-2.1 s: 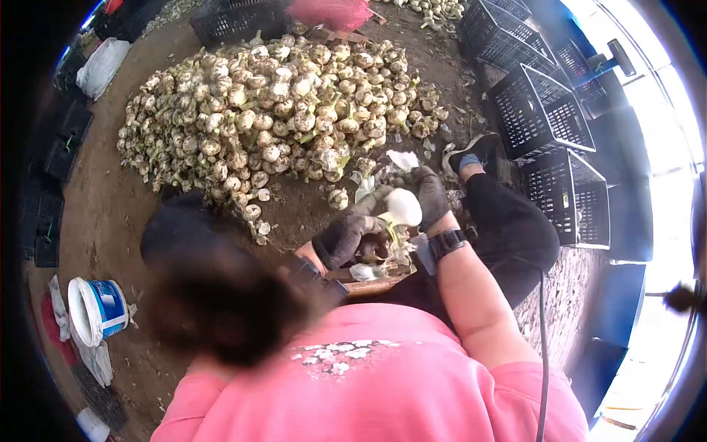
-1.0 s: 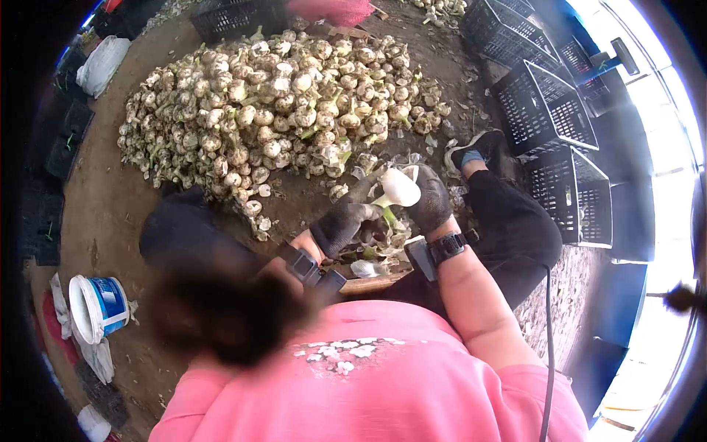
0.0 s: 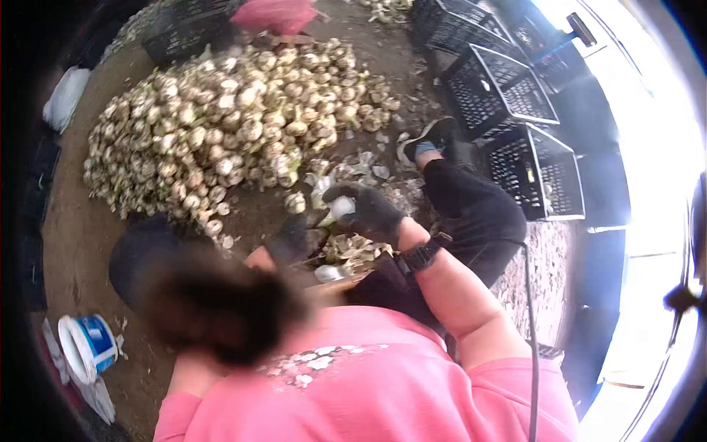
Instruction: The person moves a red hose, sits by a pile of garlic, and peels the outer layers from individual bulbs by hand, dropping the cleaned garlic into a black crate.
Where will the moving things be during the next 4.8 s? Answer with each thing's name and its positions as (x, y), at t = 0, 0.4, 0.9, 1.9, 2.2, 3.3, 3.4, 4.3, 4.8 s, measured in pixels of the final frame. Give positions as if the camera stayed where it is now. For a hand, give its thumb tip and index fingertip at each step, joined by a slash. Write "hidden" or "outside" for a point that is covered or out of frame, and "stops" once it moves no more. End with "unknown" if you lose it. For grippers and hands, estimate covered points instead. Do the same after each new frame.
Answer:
garlic bulb: (342, 207) (568, 172) hidden hidden hidden hidden hidden hidden hidden
garlic bulb: hidden hidden hidden (311, 185) (311, 190) (313, 191) (306, 189) (326, 193) (492, 158)
left hand: (327, 229)/(332, 213) (328, 232)/(329, 210) (311, 198)/(320, 191) (298, 180)/(306, 162) (298, 183)/(300, 161) (321, 202)/(335, 203) (320, 206)/(328, 208) (319, 206)/(323, 194) (318, 237)/(320, 228)
right hand: (339, 223)/(329, 193) (562, 157)/(550, 148) (335, 180)/(340, 171) (309, 206)/(305, 145) (310, 201)/(307, 146) (327, 188)/(321, 168) (323, 188)/(320, 169) (379, 199)/(372, 179) (496, 146)/(493, 135)

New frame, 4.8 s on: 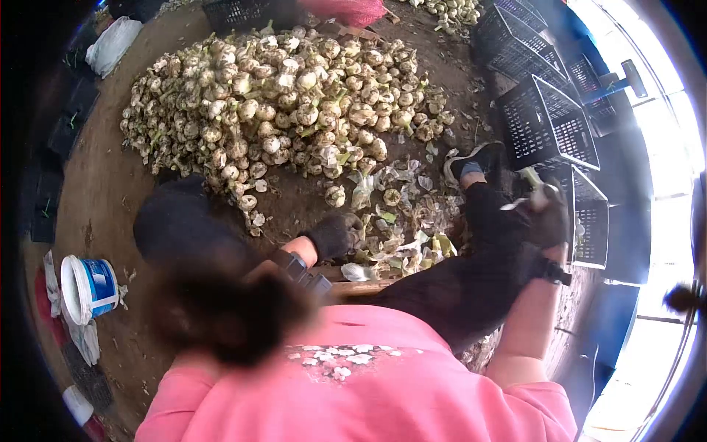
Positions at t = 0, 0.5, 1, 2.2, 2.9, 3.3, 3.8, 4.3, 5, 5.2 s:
garlic bulb: hidden hidden (372, 154) (374, 177) (376, 189) (401, 185) (362, 176) (363, 183) (375, 180) (362, 181)
left hand: (356, 235)/(359, 226) (359, 224)/(360, 212) (354, 169)/(357, 168) (356, 178)/(363, 173) (357, 195)/(374, 160) (349, 212)/(346, 213) (370, 194)/(361, 158) (365, 204)/(357, 161) (367, 200)/(384, 177) (362, 194)/(370, 170)
right hand: (546, 185)/(544, 173) (381, 155)/(384, 140) (372, 160)/(374, 140) (373, 192)/(382, 161) (392, 179)/(385, 172) (419, 164)/(401, 165) (377, 181)/(380, 165) (376, 185)/(378, 188) (402, 186)/(405, 186) (374, 186)/(386, 189)

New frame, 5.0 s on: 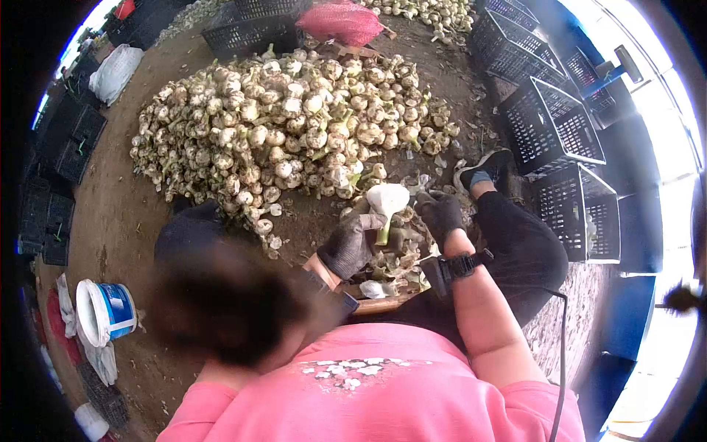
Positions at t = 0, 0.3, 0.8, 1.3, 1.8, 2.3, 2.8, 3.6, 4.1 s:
garlic bulb: (388, 200) (375, 202) (374, 200) (369, 196) (384, 199) (391, 212) (388, 229) (383, 218) (377, 223)
left hand: (381, 220)/(396, 196) (376, 214)/(382, 190) (366, 220)/(383, 197) (362, 212)/(379, 208) (371, 214)/(388, 212) (369, 229)/(396, 226) (386, 243)/(400, 205) (397, 232)/(402, 217) (376, 240)/(368, 230)
right hand: (414, 202)/(417, 202) (387, 206)/(399, 208) (397, 193)/(399, 186) (384, 203)/(394, 204) (389, 189)/(397, 171) (412, 184)/(411, 173) (426, 177)/(426, 171) (400, 217)/(390, 197) (376, 201)/(379, 201)

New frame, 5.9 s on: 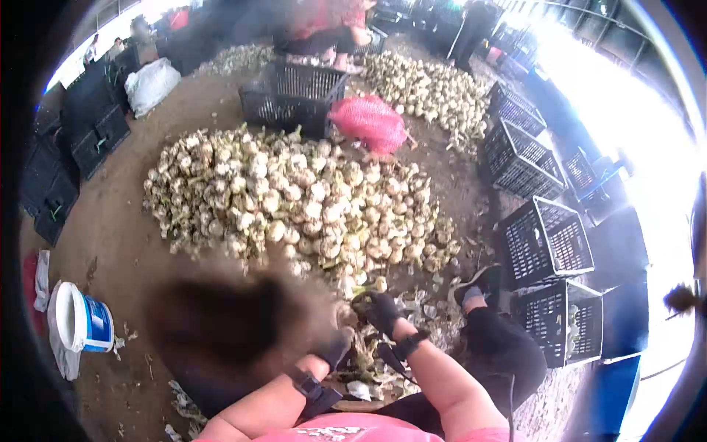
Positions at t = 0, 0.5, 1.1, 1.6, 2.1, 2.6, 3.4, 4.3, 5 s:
garlic bulb: (362, 301) (373, 314) (391, 335) (395, 338) (401, 346) (387, 335) (383, 332) (384, 350) (485, 320)
left hand: (345, 324)/(342, 303) (366, 323)/(368, 306) (383, 328)/(385, 318) (380, 335)/(388, 311) (373, 340)/(381, 336) (390, 352)/(399, 324) (380, 351)/(384, 319) (382, 351)/(396, 323) (371, 372)/(384, 354)
right hand: (357, 305)/(355, 300) (447, 339)/(440, 324) (386, 348)/(397, 316) (406, 335)/(397, 317) (392, 355)/(401, 328) (404, 332)/(396, 325) (396, 340)/(403, 339) (400, 342)/(396, 334) (491, 320)/(490, 307)

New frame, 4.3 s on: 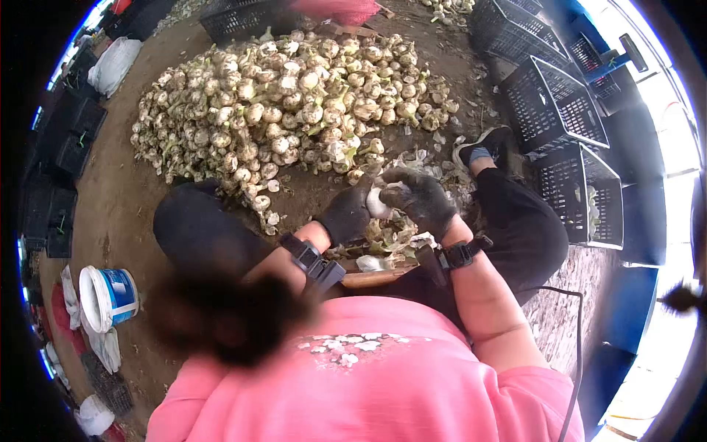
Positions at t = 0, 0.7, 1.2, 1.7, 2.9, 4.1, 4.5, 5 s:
garlic bulb: (379, 201) (488, 156) hidden hidden hidden hidden hidden hidden
garlic bulb: hidden hidden hidden (380, 174) (377, 174) (367, 180) (391, 196) (382, 194)
left hand: (377, 202)/(385, 166) (371, 234)/(384, 213) (369, 220)/(379, 199) (382, 184)/(383, 158) (364, 176)/(370, 142) (373, 196)/(370, 166) (381, 218)/(398, 184) (384, 196)/(394, 162)
right hand: (390, 181)/(386, 175) (495, 153)/(491, 141) (402, 186)/(403, 173) (388, 156)/(384, 155) (390, 168)/(386, 158) (372, 191)/(386, 188) (386, 185)/(381, 179) (411, 165)/(401, 171)

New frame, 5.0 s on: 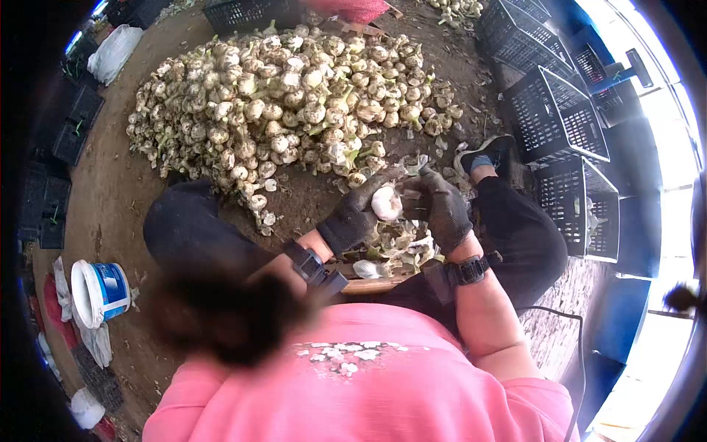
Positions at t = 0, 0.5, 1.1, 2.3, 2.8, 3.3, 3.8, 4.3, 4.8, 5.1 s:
garlic bulb: (387, 203) (380, 196) (374, 207) (569, 106) hidden hidden hidden hidden hidden hidden
garlic bulb: (356, 179) (356, 179) (356, 179) (356, 179) (367, 180) (382, 180) (400, 182) (392, 197) (395, 190) (396, 191)
left hand: (389, 205)/(400, 171) (387, 198)/(388, 155) (387, 200)/(394, 165) (368, 223)/(383, 204) (359, 191)/(366, 182) (365, 210)/(376, 194) (381, 184)/(386, 177) (374, 179)/(376, 167) (369, 185)/(375, 165) (379, 191)/(394, 164)
right hand: (417, 176)/(406, 181) (406, 181)/(405, 177) (379, 210)/(387, 192) (531, 122)/(530, 115) (347, 151)/(346, 147) (349, 183)/(356, 166) (397, 180)/(392, 163) (385, 213)/(392, 160) (391, 198)/(407, 156) (417, 176)/(397, 185)

